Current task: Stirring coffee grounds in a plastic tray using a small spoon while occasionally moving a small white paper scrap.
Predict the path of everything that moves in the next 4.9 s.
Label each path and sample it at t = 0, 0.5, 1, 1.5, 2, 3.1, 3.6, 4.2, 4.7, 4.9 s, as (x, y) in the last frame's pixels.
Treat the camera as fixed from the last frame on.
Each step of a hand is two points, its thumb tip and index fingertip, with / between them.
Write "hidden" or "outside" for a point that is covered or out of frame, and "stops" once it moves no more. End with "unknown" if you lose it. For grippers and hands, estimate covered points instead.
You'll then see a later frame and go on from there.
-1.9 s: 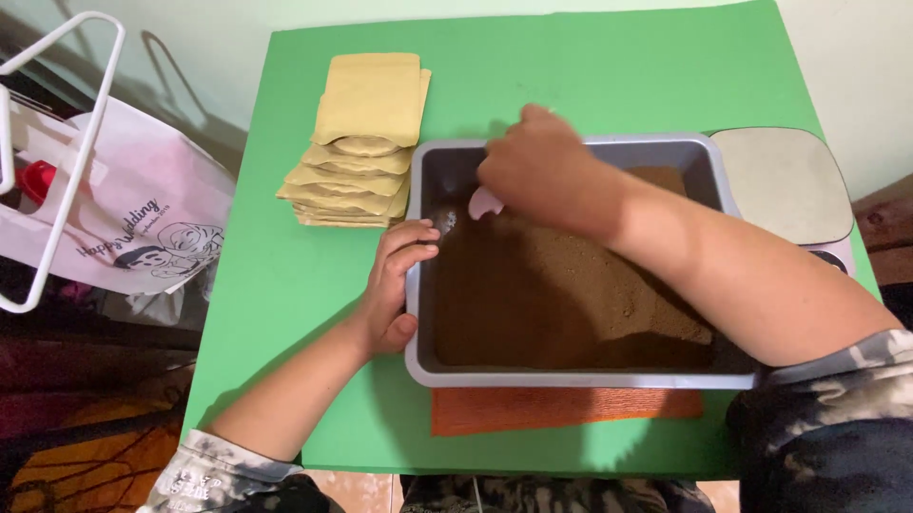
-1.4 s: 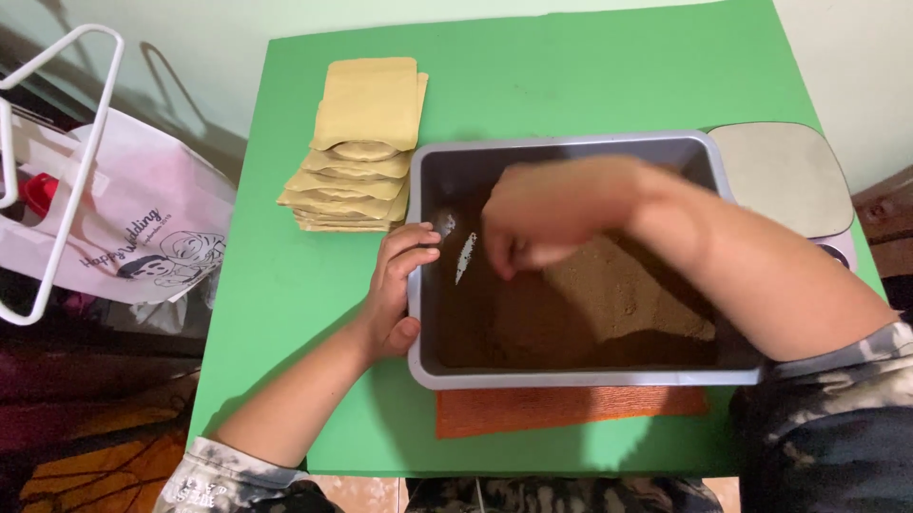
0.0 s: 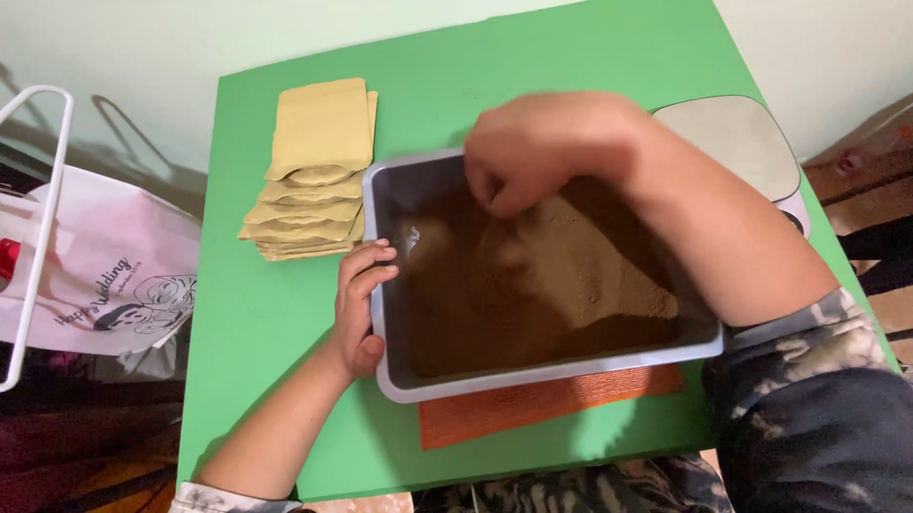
gray plastic tray: (534, 264) (533, 265) (524, 264) (523, 270) (514, 263) (524, 265) stops
small white plastic spoon: hidden (444, 210) (510, 245) (483, 179) hidden (417, 281) (506, 270) (442, 237) (496, 288) (521, 228)
right hand: (501, 205)/(506, 211) (471, 170)/(472, 191) (500, 251)/(493, 265) (527, 154)/(532, 161) (443, 302)/(444, 318) (428, 259)/(426, 275) (521, 251)/(522, 265) (463, 215)/(467, 225) (502, 270)/(503, 289) (555, 203)/(545, 199)

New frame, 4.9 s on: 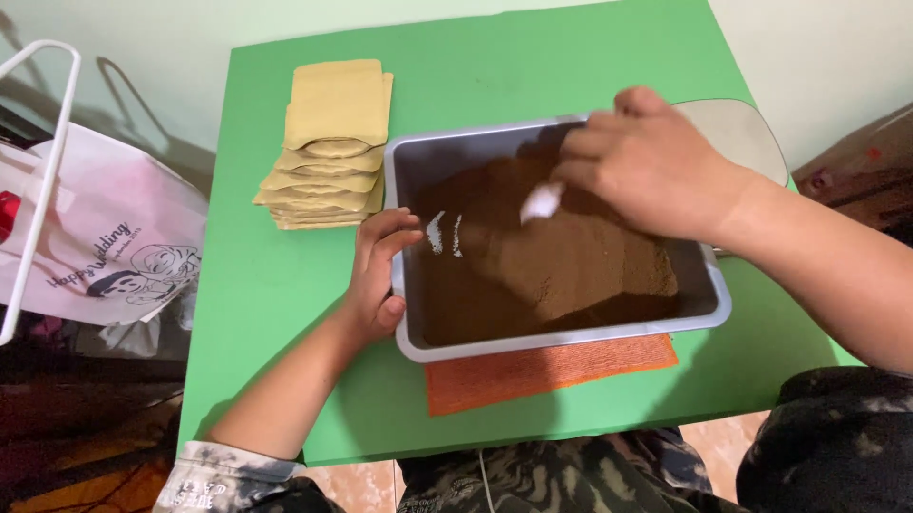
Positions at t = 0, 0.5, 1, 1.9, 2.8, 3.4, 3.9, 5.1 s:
gray plastic tray: (546, 235) (550, 232) (545, 232) (542, 230) (546, 230) (540, 231) (543, 232) (527, 237)
small white plastic spoon: (544, 201) (441, 224) (525, 223) hidden (442, 196) (521, 243) (506, 146) (443, 179)
right hand: (577, 178)/(567, 174) (464, 192)/(465, 207) (521, 220)/(518, 234) (478, 274)/(474, 283) (477, 179)/(481, 189) (517, 232)/(508, 256) (552, 140)/(526, 123) (489, 183)/(482, 194)

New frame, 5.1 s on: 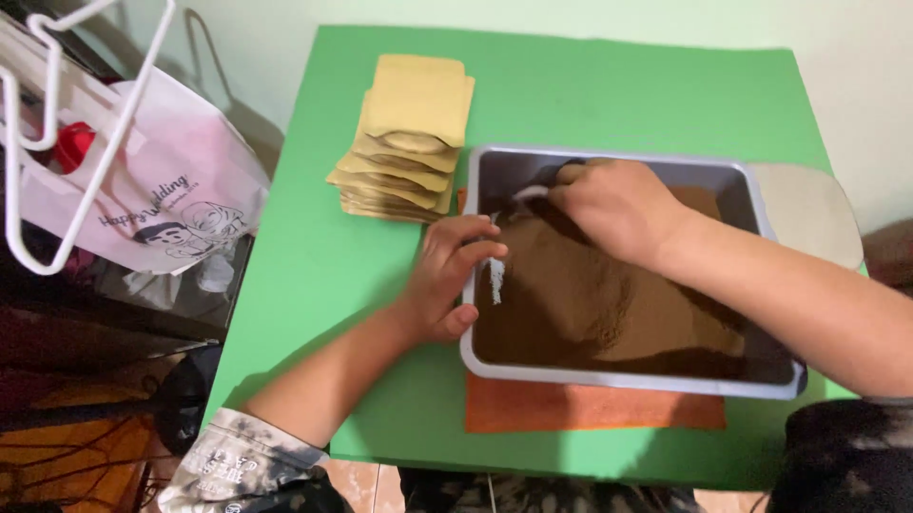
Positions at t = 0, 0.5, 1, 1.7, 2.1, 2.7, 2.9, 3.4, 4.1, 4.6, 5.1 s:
gray plastic tray: (628, 271) (628, 265) (624, 262) (634, 268) (633, 269) (633, 265) (634, 265) (631, 268) (651, 274) (636, 278) (630, 268)
small white plastic spoon: (532, 194) (525, 192) (510, 225) (635, 194) (667, 224) (706, 259) (689, 245) (708, 258) (697, 206) (695, 200) (722, 278)
left hand: (474, 318)/(506, 249) (473, 314)/(506, 246) (474, 313)/(506, 245) (478, 301)/(504, 246) (478, 300)/(503, 246) (477, 315)/(504, 246) (474, 318)/(502, 246) (464, 304)/(497, 278) (582, 204)/(533, 203) (532, 225)/(507, 227) (454, 246)/(508, 224)
right hand: (580, 207)/(569, 215) (566, 189)/(565, 189) (540, 207)/(525, 213) (708, 184)/(662, 178) (735, 199)/(733, 215) (727, 248)/(708, 264) (712, 228)/(690, 242) (721, 255)/(724, 259) (762, 201)/(750, 206) (688, 200)/(727, 192) (719, 288)/(712, 296)

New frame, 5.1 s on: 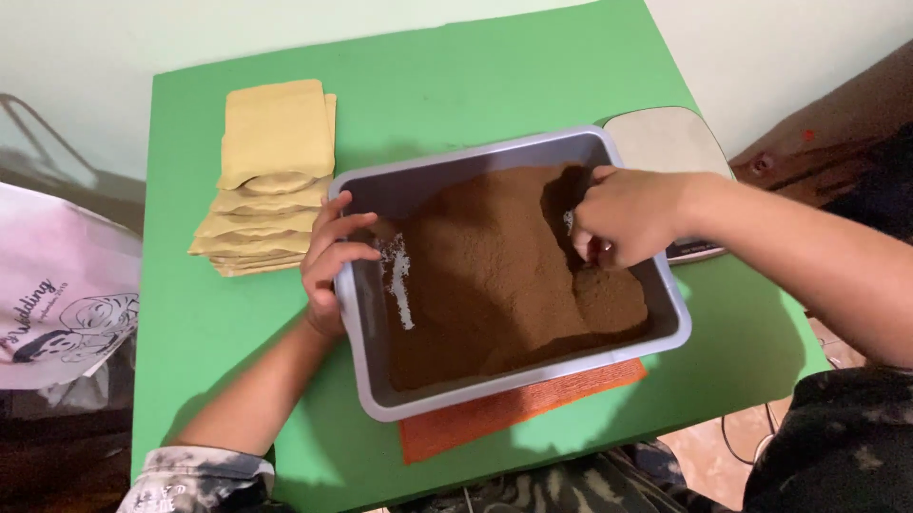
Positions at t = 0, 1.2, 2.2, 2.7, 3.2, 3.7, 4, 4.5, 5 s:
gray plastic tray: (502, 271) (497, 274) (496, 271) (493, 271) (495, 274) (503, 269) (517, 270) (511, 250) (513, 262)
small white plastic spoon: (599, 249) (588, 264) (555, 173) (587, 249) (552, 227) (582, 244) (614, 260) (593, 171) (565, 191)
left hand: (311, 305)/(378, 257) (325, 299)/(371, 253) (324, 306)/(374, 251) (324, 308)/(374, 250) (325, 294)/(371, 251) (329, 293)/(371, 251) (344, 288)/(381, 250) (319, 225)/(350, 199) (335, 227)/(342, 179)
right hand: (598, 261)/(596, 268) (599, 265)/(588, 272) (586, 168)/(587, 180) (587, 252)/(605, 240) (581, 237)/(559, 243) (600, 237)/(587, 250) (630, 250)/(599, 266) (652, 169)/(614, 158) (588, 252)/(596, 242)

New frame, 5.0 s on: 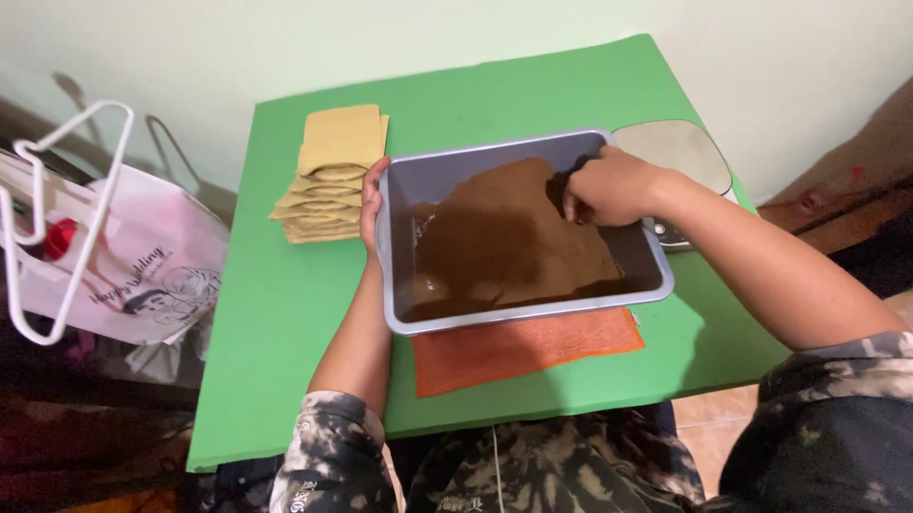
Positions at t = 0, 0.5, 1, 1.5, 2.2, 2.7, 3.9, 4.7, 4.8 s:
small white plastic spoon: (558, 170) (533, 185) (516, 157) (521, 167) (517, 187) (510, 198) (531, 174) (526, 178) (526, 179)
left hand: (376, 193)/(384, 159) (374, 193)/(387, 161) (374, 191)/(384, 164) (378, 194)/(387, 164) (383, 195)/(391, 162) (366, 186)/(387, 159) (548, 225)/(569, 242) (543, 249)/(547, 258) (540, 246)/(544, 259)
right hand: (577, 220)/(586, 214) (560, 173)/(553, 167) (559, 146)/(537, 146) (568, 157)/(546, 154) (546, 176)/(533, 172) (533, 185)/(527, 183) (563, 170)/(541, 173) stops

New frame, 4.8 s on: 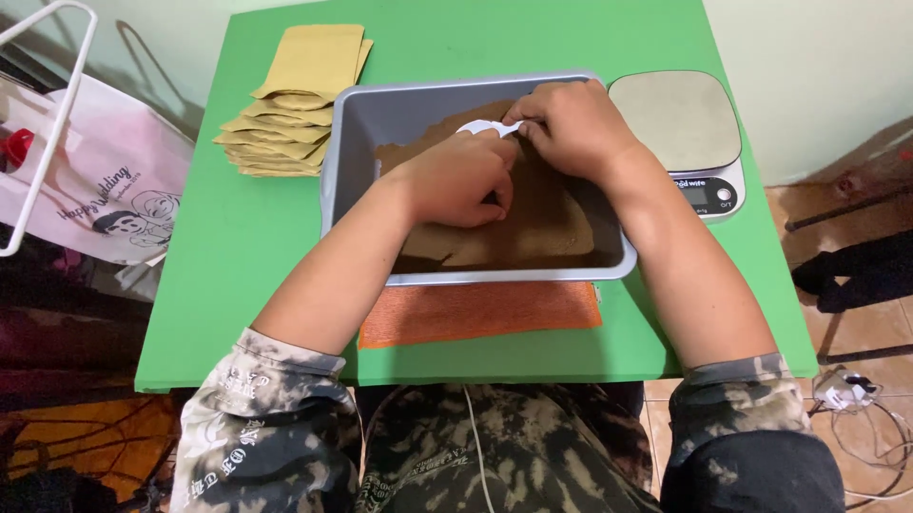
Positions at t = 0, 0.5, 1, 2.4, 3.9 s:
left hand: (494, 206)/(499, 222) (464, 172)/(457, 168) (469, 171)/(459, 161) (382, 206)/(382, 218) (459, 229)/(461, 215)

